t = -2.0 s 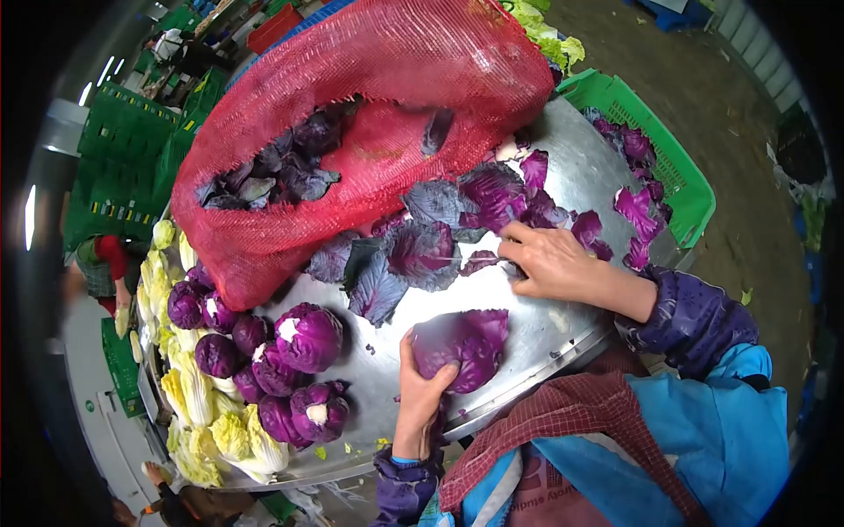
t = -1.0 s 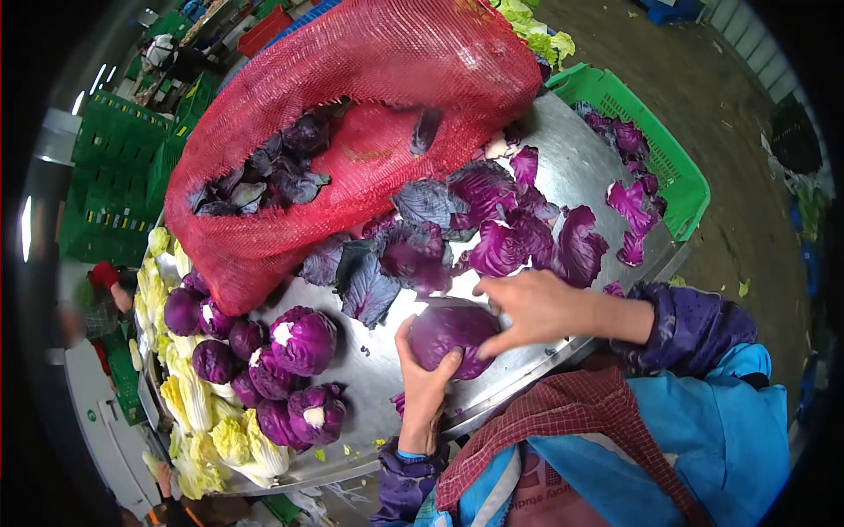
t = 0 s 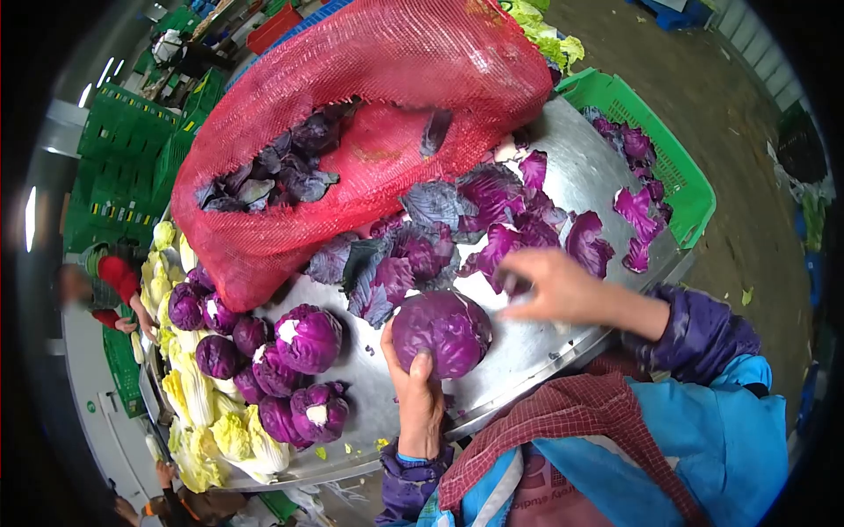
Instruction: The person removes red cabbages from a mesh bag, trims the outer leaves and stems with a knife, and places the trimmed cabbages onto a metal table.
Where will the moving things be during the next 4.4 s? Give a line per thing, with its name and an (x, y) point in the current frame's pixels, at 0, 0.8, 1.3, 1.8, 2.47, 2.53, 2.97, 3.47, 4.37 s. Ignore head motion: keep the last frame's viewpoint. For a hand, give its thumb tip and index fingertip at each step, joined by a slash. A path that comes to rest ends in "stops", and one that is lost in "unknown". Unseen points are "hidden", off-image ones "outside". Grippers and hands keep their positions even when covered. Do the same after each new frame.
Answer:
red cabbage: (442, 335) (450, 335) (445, 335) (447, 335) (457, 344) (459, 342) (433, 361) (332, 339) hidden
knife: (505, 279) (464, 337) (459, 302) (489, 272) (508, 251) (466, 283) (496, 237) (465, 269) (484, 257)
red mesh bag: (363, 138) (363, 138) (363, 138) (363, 138) (363, 138) (363, 138) (363, 138) (363, 138) (352, 116)
left hand: (424, 352)/(398, 316) (412, 335)/(431, 318) (411, 341)/(420, 318) (421, 351)/(413, 319) (461, 367)/(417, 316) (467, 367)/(420, 314) (398, 351)/(437, 319) (271, 363)/(299, 319) (279, 219)/(265, 214)
right hand: (507, 313)/(506, 278) (506, 321)/(507, 308) (475, 336)/(484, 310) (489, 305)/(498, 285) (503, 283)/(512, 264) (495, 310)/(504, 283) (491, 288)/(499, 266) (469, 316)/(469, 308) (498, 283)/(491, 271)

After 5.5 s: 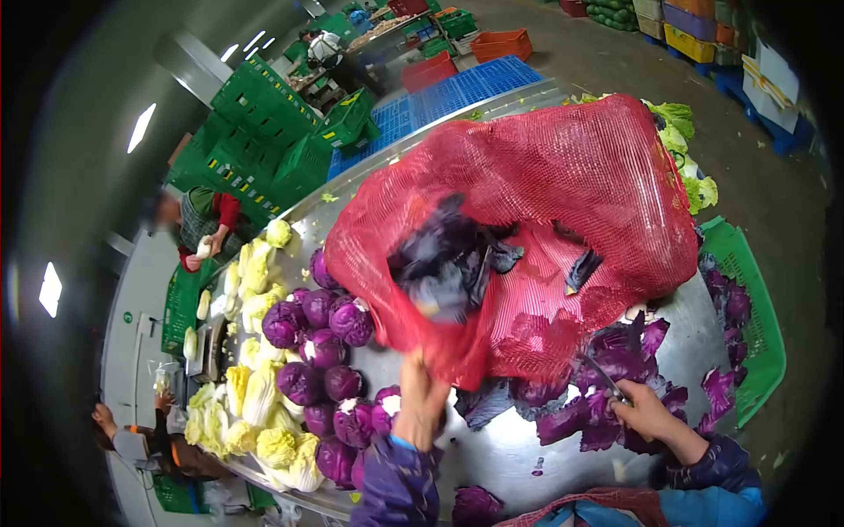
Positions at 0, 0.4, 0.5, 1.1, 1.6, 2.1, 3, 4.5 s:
red cabbage: hidden (543, 269) (543, 269) (550, 278) (566, 394) (589, 403) (555, 448) (583, 416)
knife: (608, 382) (582, 384) (593, 378) (615, 357) (663, 350) (592, 400) (613, 399) (610, 368)
left hand: (430, 341)/(429, 337) (414, 375)/(406, 355) (416, 368)/(394, 347) (549, 300)/(509, 258) (552, 416)/(537, 365) (579, 427)/(555, 372) (542, 489)/(508, 436) (571, 440)/(552, 383)
right hand: (613, 404)/(611, 401) (594, 415)/(591, 398) (599, 409)/(597, 396) (614, 389)/(616, 384) (653, 388)/(652, 372) (616, 431)/(618, 416) (625, 437)/(633, 424) (619, 391)/(624, 383)

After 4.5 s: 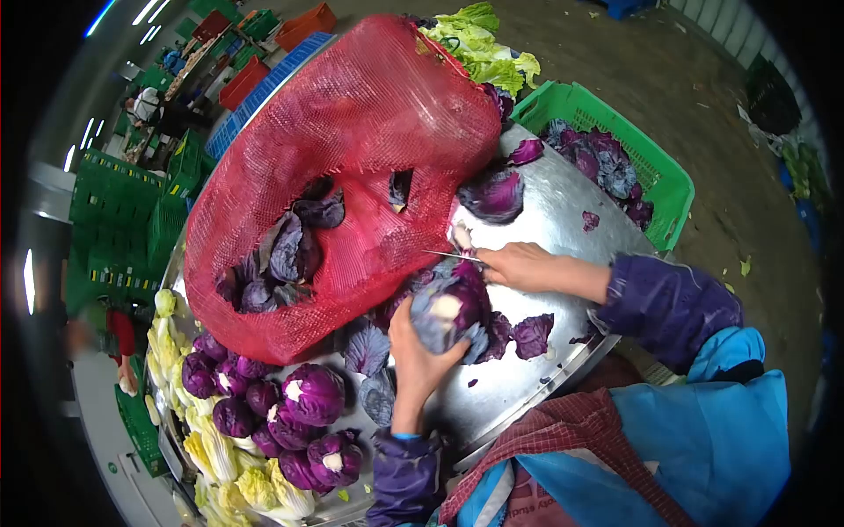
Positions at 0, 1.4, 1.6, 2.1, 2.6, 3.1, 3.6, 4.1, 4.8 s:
red cabbage: (448, 314) (435, 337) (434, 336) (444, 330) (448, 328) (449, 323) (418, 359) (445, 352) (448, 345)
knife: (462, 257) (440, 322) (431, 322) (402, 282) (443, 313) (448, 280) (440, 300) (463, 291) (423, 331)
left hand: (463, 343)/(406, 298) (466, 344)/(402, 329) (465, 338)/(406, 325) (475, 341)/(408, 323) (477, 331)/(416, 315) (479, 327)/(413, 310) (439, 363)/(393, 359) (472, 366)/(409, 340) (476, 355)/(415, 335)
right hand: (484, 274)/(488, 264) (482, 330)/(448, 316) (478, 322)/(437, 315) (440, 287)/(411, 273) (488, 329)/(454, 306) (461, 289)/(454, 277) (454, 331)/(458, 318) (488, 305)/(468, 278) (463, 322)/(427, 319)

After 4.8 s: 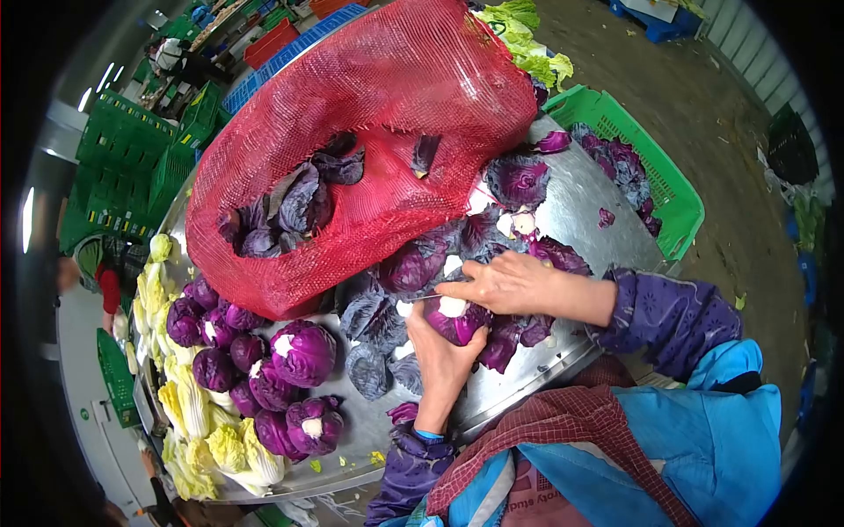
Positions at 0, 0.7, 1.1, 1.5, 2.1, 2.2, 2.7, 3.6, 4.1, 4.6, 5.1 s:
red cabbage: (456, 315) (466, 316) (460, 337) (454, 326) (457, 329) (460, 334) (457, 335) (446, 340) (454, 337) (439, 328) (423, 332)
knife: (433, 296) (433, 271) (454, 244) (498, 317) (461, 280) (456, 284) (471, 281) (451, 320) (498, 261) (512, 246) (529, 204)
left hand: (481, 331)/(422, 301) (490, 335)/(429, 308) (489, 355)/(424, 329) (481, 341)/(418, 323) (485, 345)/(419, 325) (489, 347)/(423, 327) (479, 358)/(427, 313) (458, 354)/(417, 326) (487, 363)/(415, 323) (456, 362)/(395, 316) (382, 363)/(405, 315)
right hand: (475, 293)/(439, 284) (463, 273)/(449, 264) (475, 263)/(477, 243) (526, 328)/(530, 317) (481, 321)/(489, 287) (482, 325)/(491, 294) (494, 317)/(486, 299) (466, 350)/(477, 311) (503, 273)/(514, 269) (500, 294)/(514, 280) (509, 263)/(511, 249)

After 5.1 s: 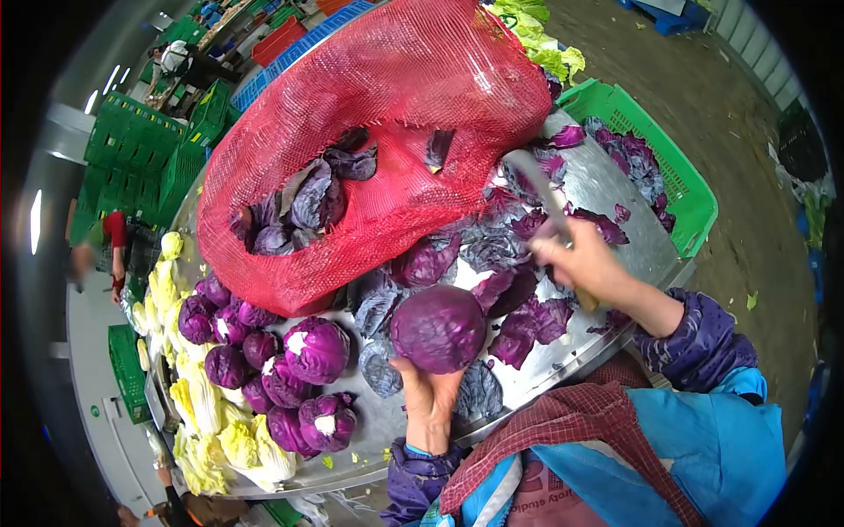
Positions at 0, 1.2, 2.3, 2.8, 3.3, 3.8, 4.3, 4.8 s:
red cabbage: (438, 329) (436, 323) (484, 297) (485, 317) (492, 313) (504, 316) (471, 325) (471, 327)
knife: (546, 200) (488, 298) (502, 295) (506, 250) (485, 278) (498, 253) (486, 263) (516, 218)
left hand: (397, 361)/(420, 312) (382, 338)/(438, 303) (503, 310)/(453, 282) (513, 335)/(455, 304) (519, 329)/(461, 299) (529, 335)/(472, 310) (467, 339)/(432, 322) (493, 344)/(437, 314)
right hand: (525, 260)/(527, 246) (501, 350)/(492, 318) (547, 297)/(544, 291) (523, 270)/(529, 258) (513, 293)/(497, 274) (520, 276)/(509, 264) (492, 305)/(497, 290) (535, 264)/(524, 234)

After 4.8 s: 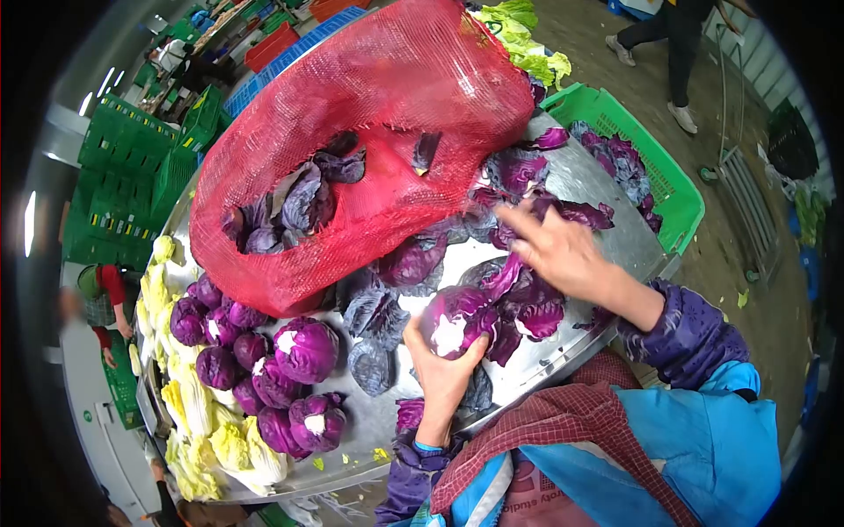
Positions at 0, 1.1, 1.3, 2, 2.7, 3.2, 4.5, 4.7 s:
red cabbage: (456, 323) (446, 318) (444, 319) (432, 324) (470, 307) (474, 280) (483, 286) (490, 284)
knife: (498, 215) (462, 299) (456, 313) (470, 264) (474, 281) (455, 257) (473, 252) (480, 253)
left hand: (479, 339)/(423, 311) (446, 338)/(410, 309) (446, 335)/(415, 311) (384, 337)/(433, 302) (498, 328)/(427, 293) (505, 290)/(437, 265) (514, 299)/(454, 270) (518, 303)/(455, 267)
right hand: (518, 259)/(507, 231) (487, 318)/(476, 265) (484, 342)/(472, 308) (469, 313)/(457, 283) (512, 303)/(486, 276) (505, 283)/(475, 255) (503, 270)/(481, 251) (518, 266)/(497, 248)

